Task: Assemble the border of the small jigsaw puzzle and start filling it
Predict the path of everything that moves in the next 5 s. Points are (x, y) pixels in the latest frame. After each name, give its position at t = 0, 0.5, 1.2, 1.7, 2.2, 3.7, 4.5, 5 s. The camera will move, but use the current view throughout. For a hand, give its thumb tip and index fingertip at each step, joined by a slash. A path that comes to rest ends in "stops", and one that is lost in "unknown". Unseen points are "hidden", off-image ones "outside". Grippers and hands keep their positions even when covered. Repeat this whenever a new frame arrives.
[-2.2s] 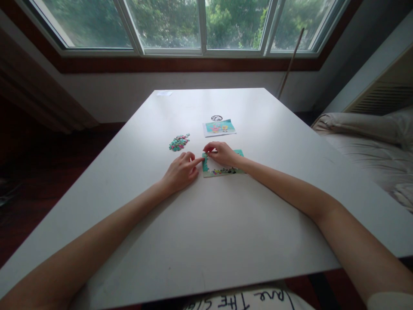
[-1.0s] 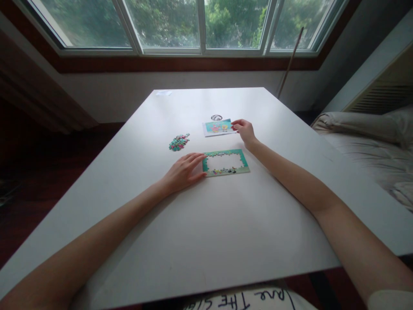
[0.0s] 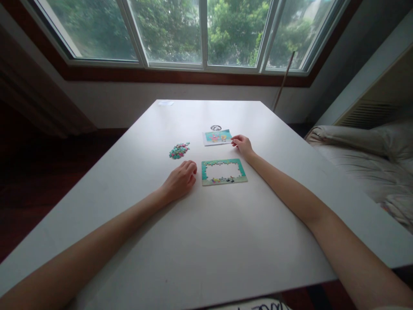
green jigsaw puzzle border: (224, 171) (224, 171) (225, 166) (227, 162) stops
left hand: (190, 176)/(195, 176) (190, 171)/(196, 177) (196, 177)/(211, 177) (194, 177)/(210, 167) (209, 171)/(208, 146) (216, 164)/(217, 149) (207, 155)/(213, 151) (206, 156)/(213, 150)
right hand: (234, 141)/(232, 140) (233, 134)/(230, 134) (241, 127)/(240, 126) (241, 139)/(240, 137) (247, 170)/(242, 144) (246, 160)/(239, 148) (250, 155)/(243, 148) (249, 156)/(243, 146)

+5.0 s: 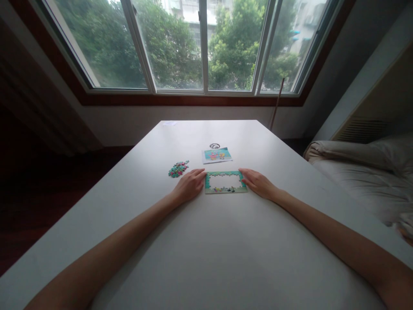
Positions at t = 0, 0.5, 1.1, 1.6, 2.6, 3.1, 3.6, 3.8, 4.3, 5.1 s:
left hand: (202, 181)/(209, 175) (200, 182)/(206, 183) (204, 183)/(205, 189) (205, 187)/(208, 192) (211, 185)/(221, 185) (212, 181)/(224, 182) (212, 181)/(224, 182) (213, 181)/(225, 182) (207, 172)/(213, 171) (217, 175)/(215, 163)
right hand: (243, 181)/(237, 171) (240, 181)/(235, 172) (241, 181)/(237, 172) (242, 180)/(238, 171) (246, 176)/(241, 167) (243, 175)/(236, 167) (237, 188)/(230, 181) (239, 184)/(234, 183) (245, 173)/(238, 181) (249, 166)/(250, 180)

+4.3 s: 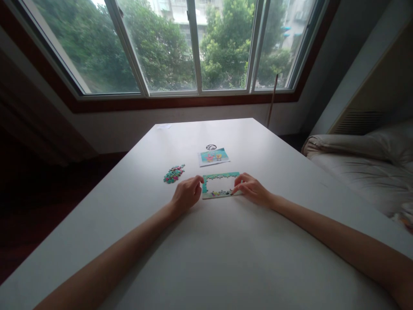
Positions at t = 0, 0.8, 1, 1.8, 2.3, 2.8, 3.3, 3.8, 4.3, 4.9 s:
left hand: (197, 186)/(203, 184) (209, 188)/(206, 174) (210, 202)/(209, 174) (205, 204)/(205, 178) (207, 204)/(207, 180) (207, 204)/(208, 181) (203, 193)/(206, 183) (200, 193)/(204, 187) (178, 184)/(178, 177) (178, 188)/(179, 183)
right hand: (240, 187)/(233, 195) (245, 176)/(247, 191) (244, 183)/(241, 176) (240, 198)/(232, 177) (240, 184)/(235, 178) (239, 187)/(234, 180) (241, 182)/(237, 184) (238, 186)/(234, 186) (233, 188)/(231, 185) (229, 192)/(226, 189)

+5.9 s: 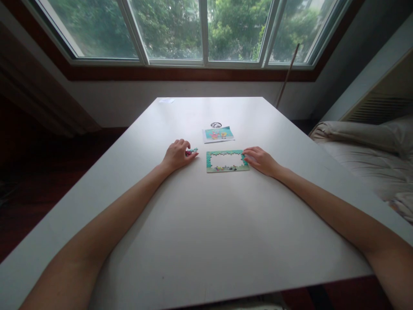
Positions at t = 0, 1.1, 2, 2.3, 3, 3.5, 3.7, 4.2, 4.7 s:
pink puzzle piece: hidden hidden hidden hidden hidden hidden (197, 149) (196, 147) (205, 146)
left hand: (197, 154)/(190, 149) (185, 144)/(187, 144) (191, 154)/(190, 154) (190, 155)/(191, 155) (191, 155)/(190, 156) (192, 155)/(193, 155) (193, 153)/(194, 153) (194, 149)/(193, 152) (203, 148)/(202, 150)

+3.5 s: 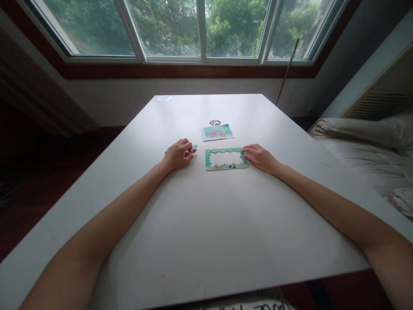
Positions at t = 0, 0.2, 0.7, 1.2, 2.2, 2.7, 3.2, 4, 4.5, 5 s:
pile of loose puzzle pieces: (188, 152) (177, 154) stops
pink puzzle piece: hidden (195, 147) (194, 145) (203, 145) (219, 161) stops
left hand: (190, 153)/(191, 154) (191, 152)/(192, 151) (192, 148)/(192, 150) (201, 146)/(200, 148) (218, 164)/(215, 167) (216, 165)/(219, 164) (212, 167)/(218, 168) (213, 167)/(221, 166) stops

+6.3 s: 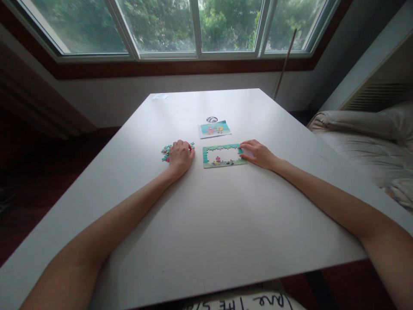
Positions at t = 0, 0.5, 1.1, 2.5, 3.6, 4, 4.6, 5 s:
pile of loose puzzle pieces: (167, 153) (167, 153) (175, 155) stops
pink puzzle piece: hidden hidden (174, 150) (209, 157) (214, 160) stops
left hand: (192, 149)/(190, 150) (192, 149)/(190, 149) (175, 152)/(173, 151) (211, 155)/(208, 155) (212, 159)/(214, 159) (212, 159)/(214, 160) (211, 164)/(217, 164) (211, 164)/(217, 163)

